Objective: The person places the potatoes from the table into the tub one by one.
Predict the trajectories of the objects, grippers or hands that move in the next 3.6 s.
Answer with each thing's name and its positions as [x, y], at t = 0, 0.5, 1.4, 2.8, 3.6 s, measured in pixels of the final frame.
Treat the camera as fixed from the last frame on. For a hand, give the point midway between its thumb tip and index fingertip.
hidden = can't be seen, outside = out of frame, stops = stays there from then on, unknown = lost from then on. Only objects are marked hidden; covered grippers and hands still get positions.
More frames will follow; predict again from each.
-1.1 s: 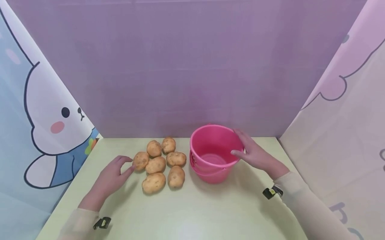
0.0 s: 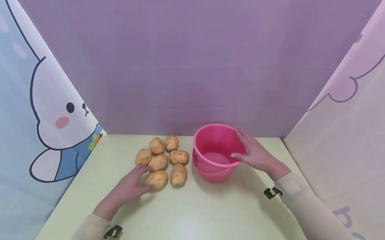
large oblong potato: [156, 180] [157, 180] [156, 180] [186, 141] [211, 137]
left hand: [153, 178] [159, 180] [157, 180] [188, 142] [211, 138]

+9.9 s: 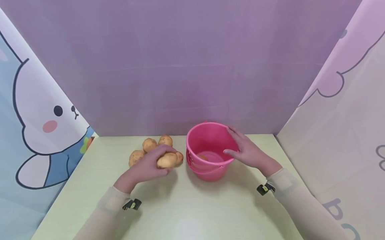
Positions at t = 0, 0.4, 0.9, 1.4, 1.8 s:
oval tan potato: [167, 161] [167, 153] [173, 144] [188, 138] [195, 134]
left hand: [172, 162] [172, 154] [180, 144] [194, 140] [201, 136]

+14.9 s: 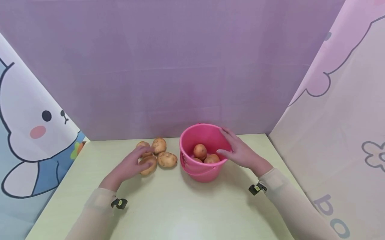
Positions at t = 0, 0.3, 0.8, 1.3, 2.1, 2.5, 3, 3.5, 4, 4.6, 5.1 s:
smooth oval potato: [148, 166] [148, 166] [149, 165] [150, 165] [150, 166] [150, 166] [149, 167] [147, 163] [152, 152] [166, 141] [179, 135]
left hand: [152, 158] [150, 162] [151, 163] [152, 165] [151, 167] [151, 167] [150, 168] [149, 164] [154, 153] [169, 143] [181, 138]

